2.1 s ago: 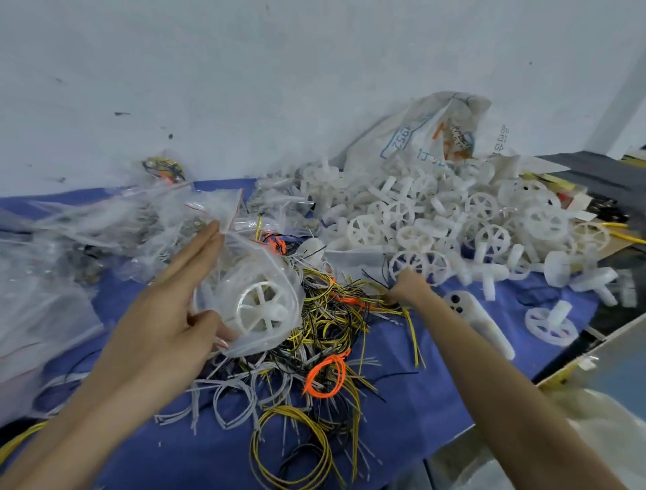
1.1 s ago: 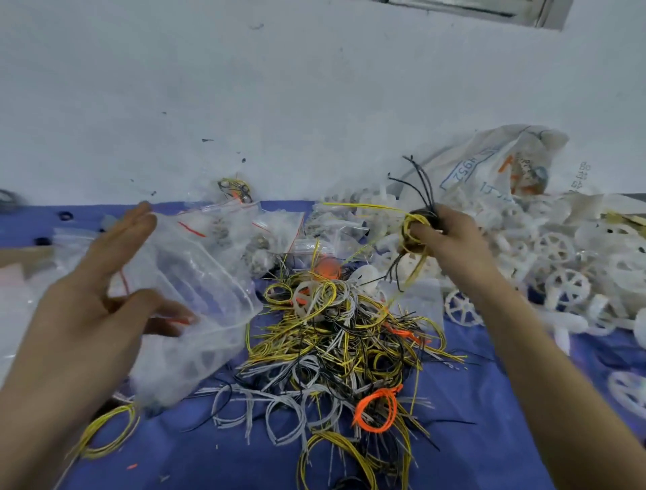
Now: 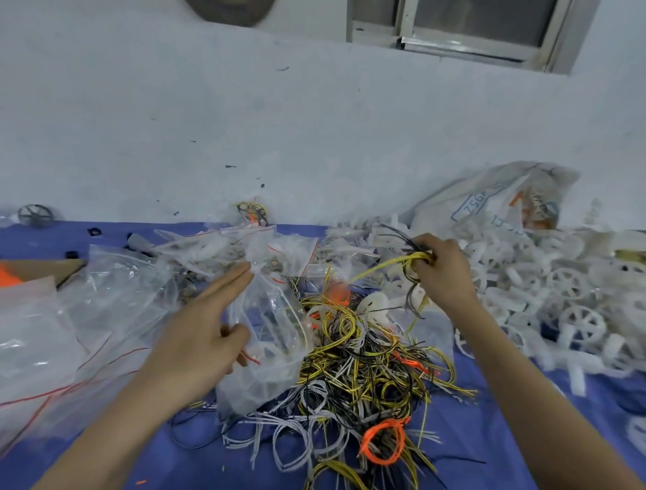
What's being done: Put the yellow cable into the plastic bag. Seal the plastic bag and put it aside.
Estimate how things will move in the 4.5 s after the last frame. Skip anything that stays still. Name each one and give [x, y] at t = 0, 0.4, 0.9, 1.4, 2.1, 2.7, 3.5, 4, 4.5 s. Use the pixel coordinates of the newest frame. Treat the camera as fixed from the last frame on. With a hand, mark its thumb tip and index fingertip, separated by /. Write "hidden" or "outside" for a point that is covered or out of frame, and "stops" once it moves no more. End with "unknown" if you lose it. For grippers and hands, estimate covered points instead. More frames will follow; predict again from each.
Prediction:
clear zip bag with white wheels: [266, 343] [290, 346] [272, 394] [309, 388] [270, 350] [270, 327] [289, 342] [288, 362] [290, 362]
yellow and black cable bundle: [414, 265] [415, 241] [353, 324] [310, 381] [276, 330] [288, 329] [302, 341] [290, 344] [298, 348]
left hand: [244, 326]/[262, 266] [272, 327]/[295, 269] [264, 355]/[320, 293] [279, 369]/[335, 306] [246, 324]/[210, 326] [219, 285]/[214, 287] [238, 297]/[251, 283] [268, 298]/[259, 303] [261, 296]/[247, 308]
right hand: [419, 259]/[409, 242] [393, 225]/[388, 222] unknown

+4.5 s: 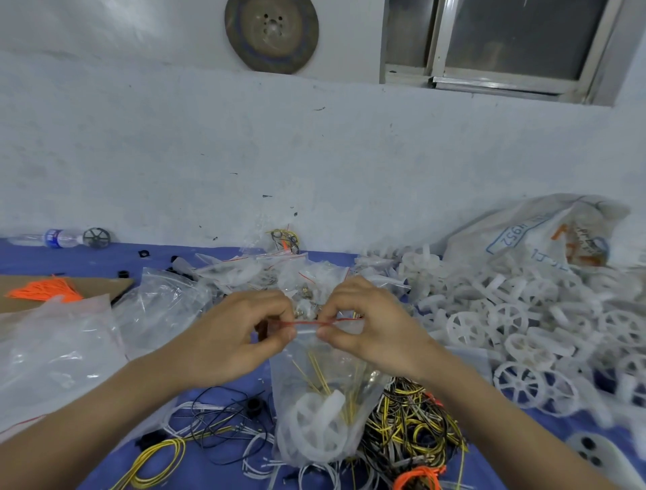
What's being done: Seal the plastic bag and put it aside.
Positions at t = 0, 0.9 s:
left hand: [298, 328]/[284, 338] [322, 340]/[313, 344]
right hand: [312, 328]/[318, 326] [331, 336]/[338, 337]

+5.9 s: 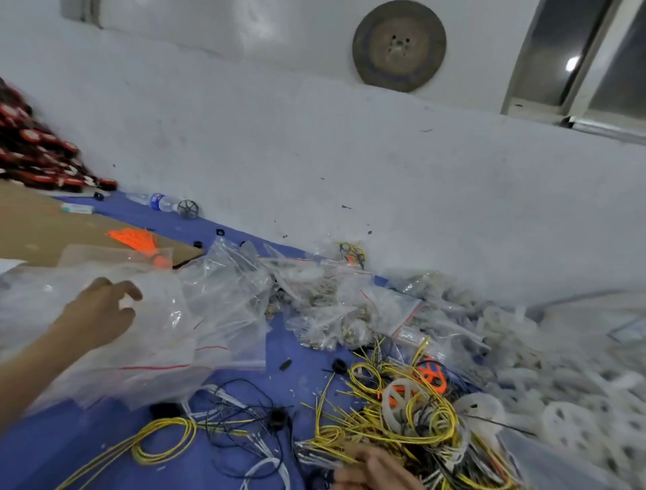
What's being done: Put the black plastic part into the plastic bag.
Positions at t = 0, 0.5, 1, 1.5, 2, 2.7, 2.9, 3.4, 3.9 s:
clear zip bag with red strip: [141, 323] [201, 324] [280, 324] [388, 325] [417, 361] [416, 368] [409, 363] [408, 406] [419, 318]
small black plastic part: hidden hidden hidden hidden hidden [250, 327] [259, 341] [441, 332] [390, 316]

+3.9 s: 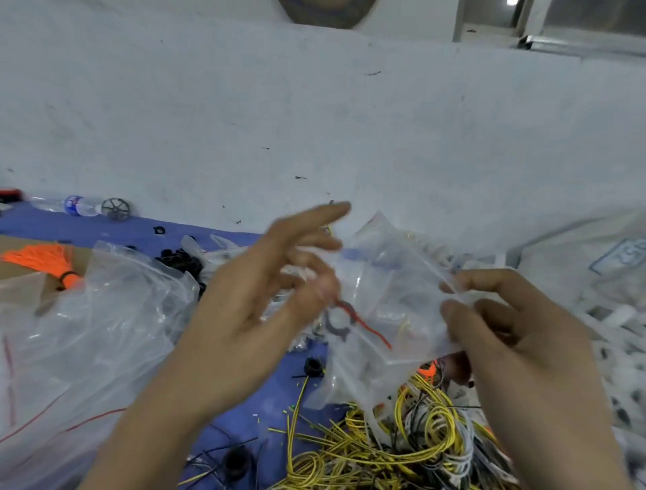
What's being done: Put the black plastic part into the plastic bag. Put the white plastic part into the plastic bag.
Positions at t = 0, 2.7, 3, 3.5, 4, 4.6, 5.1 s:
clear zip bag with red strip: [384, 313] [316, 387] [315, 395] [349, 383] [314, 458] [318, 439] [296, 420]
small packet of metal hardware: hidden [324, 421] [329, 420] [349, 405] [325, 483] [330, 469] hidden
left hand: [332, 269]/[352, 206] [312, 305]/[304, 339] [331, 307]/[316, 358] [368, 327]/[349, 309] [345, 452]/[325, 424] [340, 379]/[358, 396] [331, 435]/[363, 387]
right hand: [445, 293]/[443, 280] [308, 411]/[334, 337] [347, 366]/[347, 366] [395, 336]/[369, 323] [480, 376]/[506, 417] [520, 390]/[510, 384] [518, 417]/[512, 428]

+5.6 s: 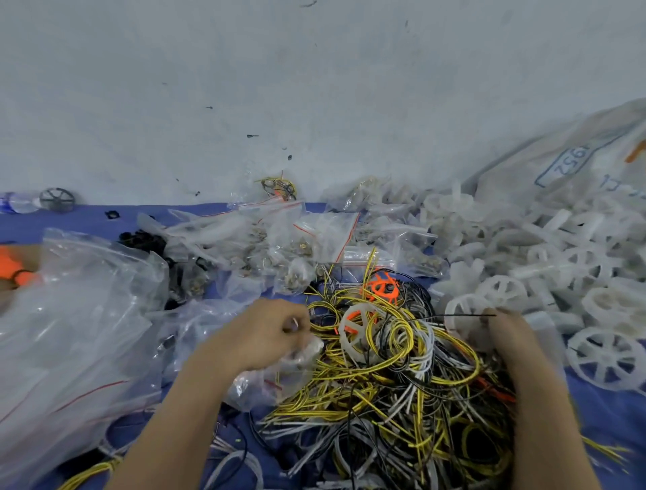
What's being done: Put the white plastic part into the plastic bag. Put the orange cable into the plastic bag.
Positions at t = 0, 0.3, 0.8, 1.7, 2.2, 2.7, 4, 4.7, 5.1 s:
clear zip bag with red strip: [252, 364] [292, 310] [319, 294] [321, 274] hidden hidden [299, 295] [317, 300] [322, 303]
white plastic spoked wheels: [499, 298] [519, 278] [381, 331] [418, 294] hidden hidden [306, 301] [326, 309] [328, 311]
left hand: [310, 331]/[310, 336] [302, 241]/[305, 249] [323, 223]/[326, 232] [345, 277]/[289, 311] unknown
right hand: [484, 314]/[479, 317] [547, 263]/[533, 240] [359, 291]/[364, 320] [399, 257]/[397, 275] unknown

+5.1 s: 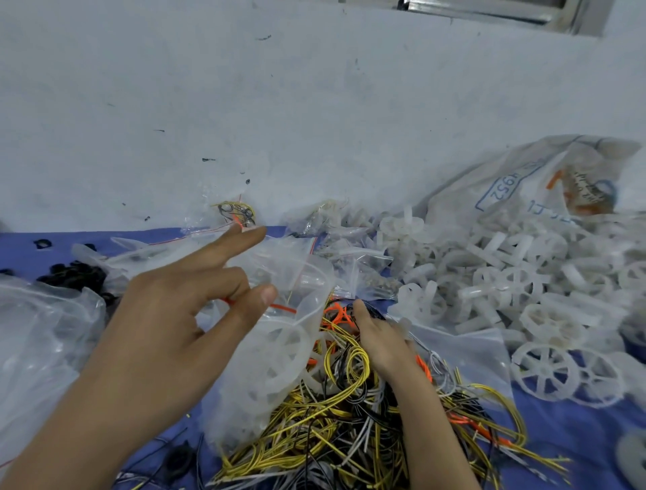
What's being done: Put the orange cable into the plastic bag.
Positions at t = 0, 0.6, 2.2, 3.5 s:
clear zip bag with red strip: [268, 349] [269, 342] [288, 375] [328, 398]
white plastic spoked wheels: [268, 364] [269, 362] [283, 380] hidden
coiled orange cable: [423, 368] [412, 296] hidden [312, 343]
left hand: [268, 291]/[234, 336] [266, 287]/[238, 316] [264, 248]/[296, 270] [321, 318]/[343, 317]
right hand: [357, 298]/[349, 334] [423, 276]/[405, 290] [331, 261]/[326, 259] [296, 345]/[279, 341]

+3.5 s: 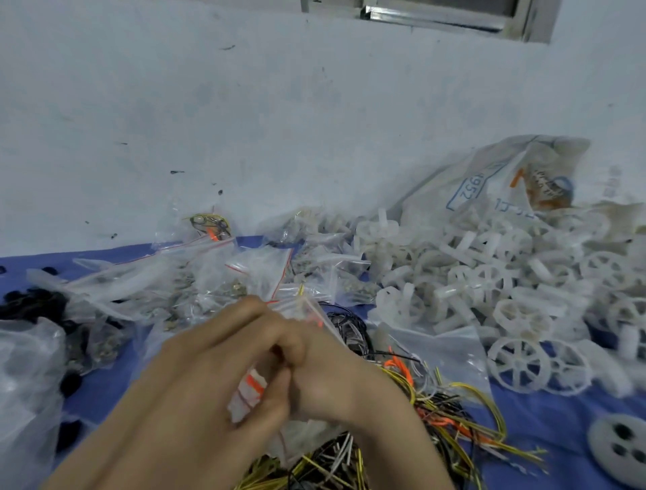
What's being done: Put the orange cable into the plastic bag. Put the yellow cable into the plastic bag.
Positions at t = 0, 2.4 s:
clear zip bag with red strip: [298, 424] [216, 362]
coiled orange cable: [254, 386] [157, 378]
left hand: [288, 339]/[311, 336] [200, 327]/[201, 333]
right hand: [269, 365]/[252, 363] [408, 286]/[389, 275]

